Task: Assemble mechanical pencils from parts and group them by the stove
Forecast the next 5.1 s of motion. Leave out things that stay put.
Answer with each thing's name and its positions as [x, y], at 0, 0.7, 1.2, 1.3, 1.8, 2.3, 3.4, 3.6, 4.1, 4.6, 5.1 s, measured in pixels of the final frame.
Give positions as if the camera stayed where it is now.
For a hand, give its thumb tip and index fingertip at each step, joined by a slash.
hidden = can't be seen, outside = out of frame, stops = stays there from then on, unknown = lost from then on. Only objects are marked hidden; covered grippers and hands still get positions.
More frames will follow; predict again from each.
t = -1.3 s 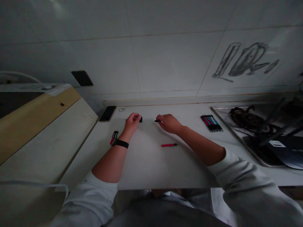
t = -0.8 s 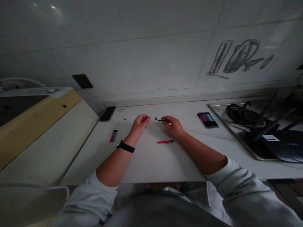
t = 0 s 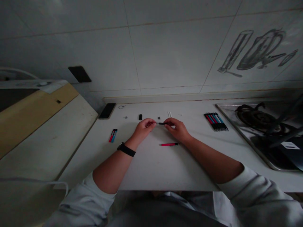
left hand: [156, 124]/[155, 124] [157, 125]/[156, 126] [156, 125]/[156, 125] [156, 125]/[156, 125] [156, 126]/[156, 125] [156, 126]/[156, 125] [159, 131]/[159, 127] [158, 128]/[158, 128] [153, 123]/[154, 124] stops
right hand: [165, 125]/[164, 123] [165, 127]/[164, 125] [164, 128]/[164, 123] [165, 127]/[164, 125] [165, 127]/[164, 124] [164, 128]/[164, 126] [164, 130]/[162, 129] [164, 128]/[162, 125] [164, 120]/[160, 118] [165, 120]/[160, 117] [164, 119]/[162, 120]

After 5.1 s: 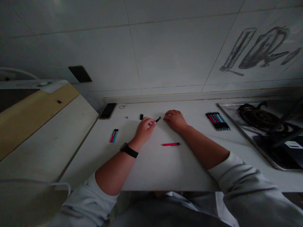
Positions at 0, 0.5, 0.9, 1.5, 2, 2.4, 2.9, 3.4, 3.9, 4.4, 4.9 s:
black pencil grip section: [158, 120] [159, 122] [161, 123] [161, 125] [160, 124] [160, 124] [160, 124] [158, 126] [159, 126] [161, 127] [161, 129]
thin white inner tube: hidden [170, 118] [168, 119] [167, 123] [168, 125] [168, 127] [169, 129] [167, 127] [169, 124] [167, 126] [167, 128]
left hand: [155, 123]/[156, 123] [156, 125]/[157, 123] [158, 126]/[158, 124] [160, 128]/[160, 127] [159, 126]/[159, 126] [159, 127]/[159, 126] [158, 127]/[158, 126] [157, 128]/[155, 126] [158, 128]/[156, 126] [159, 129]/[158, 127] [161, 130]/[160, 129]
right hand: [166, 119]/[163, 120] [168, 119]/[166, 119] [166, 121]/[168, 121] [164, 126]/[164, 124] [180, 119]/[176, 118] [178, 124]/[175, 124] [172, 130]/[170, 130] [172, 127]/[171, 128] [171, 123]/[169, 125] [168, 126]/[166, 127] [166, 126]/[162, 123]

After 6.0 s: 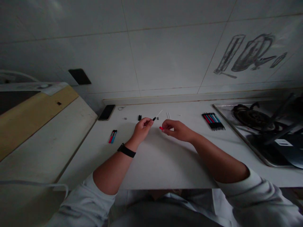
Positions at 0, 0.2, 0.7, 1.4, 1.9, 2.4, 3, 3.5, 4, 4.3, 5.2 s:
black pencil grip section: [154, 119] [154, 120] [155, 122] [157, 125] [158, 126] [157, 125] [157, 126] stops
red pencil barrel: [162, 129] [169, 117] [172, 117] [167, 124] [166, 125] stops
left hand: [152, 122]/[152, 123] [153, 122]/[152, 123] [154, 124]/[152, 123] [156, 126]/[155, 125] [156, 125]/[156, 128] [156, 126]/[156, 123] [155, 124]/[155, 126] [155, 124]/[156, 127] [155, 125]/[156, 127] [157, 128]/[156, 124] [157, 126]/[157, 129]
right hand: [163, 131]/[163, 131] [168, 119]/[168, 118] [171, 117]/[169, 117] [166, 125]/[165, 125] [165, 125]/[164, 126] stops

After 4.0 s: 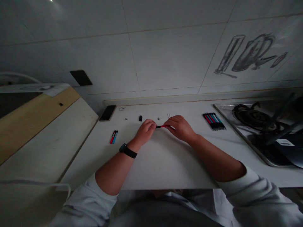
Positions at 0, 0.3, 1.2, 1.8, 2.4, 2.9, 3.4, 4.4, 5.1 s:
black pencil grip section: [158, 127] [158, 127] [159, 128] [159, 127] [169, 129] [174, 126] [175, 125] hidden [208, 128]
red pencil barrel: [167, 126] [167, 126] [166, 126] [166, 126] [172, 118] [177, 116] [179, 115] hidden [204, 121]
small metal pencil tip: hidden hidden hidden hidden [167, 135] [172, 132] [174, 130] hidden hidden
right hand: [165, 126]/[165, 127] [166, 126]/[165, 126] [165, 127]/[164, 127] [166, 126]/[165, 125] [173, 114]/[175, 109] [178, 110]/[179, 107] [180, 109]/[182, 105] unknown

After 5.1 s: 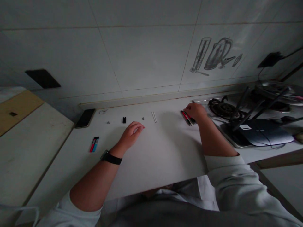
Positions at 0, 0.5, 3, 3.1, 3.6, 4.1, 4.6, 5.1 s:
left hand: [142, 127]/[144, 129] [143, 127]/[145, 130] [144, 129]/[146, 131] [144, 129]/[146, 131] [145, 130]/[145, 132] [146, 132]/[147, 133] [137, 123]/[137, 124] [115, 116]/[123, 119]
right hand: [185, 111]/[187, 110] [190, 120]/[191, 121] [189, 118]/[192, 118] [190, 118]/[194, 119] [193, 106]/[194, 107] [161, 121]/[159, 121] [148, 123]/[149, 122] [150, 125]/[150, 125]

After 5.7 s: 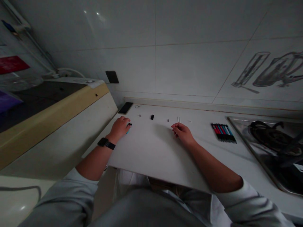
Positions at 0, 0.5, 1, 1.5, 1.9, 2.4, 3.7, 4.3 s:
blue pencil barrel: [129, 126] [141, 130] [169, 127] [165, 123] [165, 124] [164, 122] [165, 124] [166, 128]
left hand: [131, 126]/[130, 123] [141, 131]/[140, 131] [169, 130]/[169, 127] [166, 122]/[164, 123] [167, 123]/[164, 124] [165, 121]/[163, 123] [166, 127]/[166, 126] [168, 130]/[168, 129]
right hand: [173, 128]/[172, 128] [172, 128]/[172, 128] [173, 131]/[171, 129] [171, 131]/[169, 131] [170, 132]/[169, 132] [193, 120]/[191, 117] [186, 121]/[187, 121] [176, 126]/[176, 126]

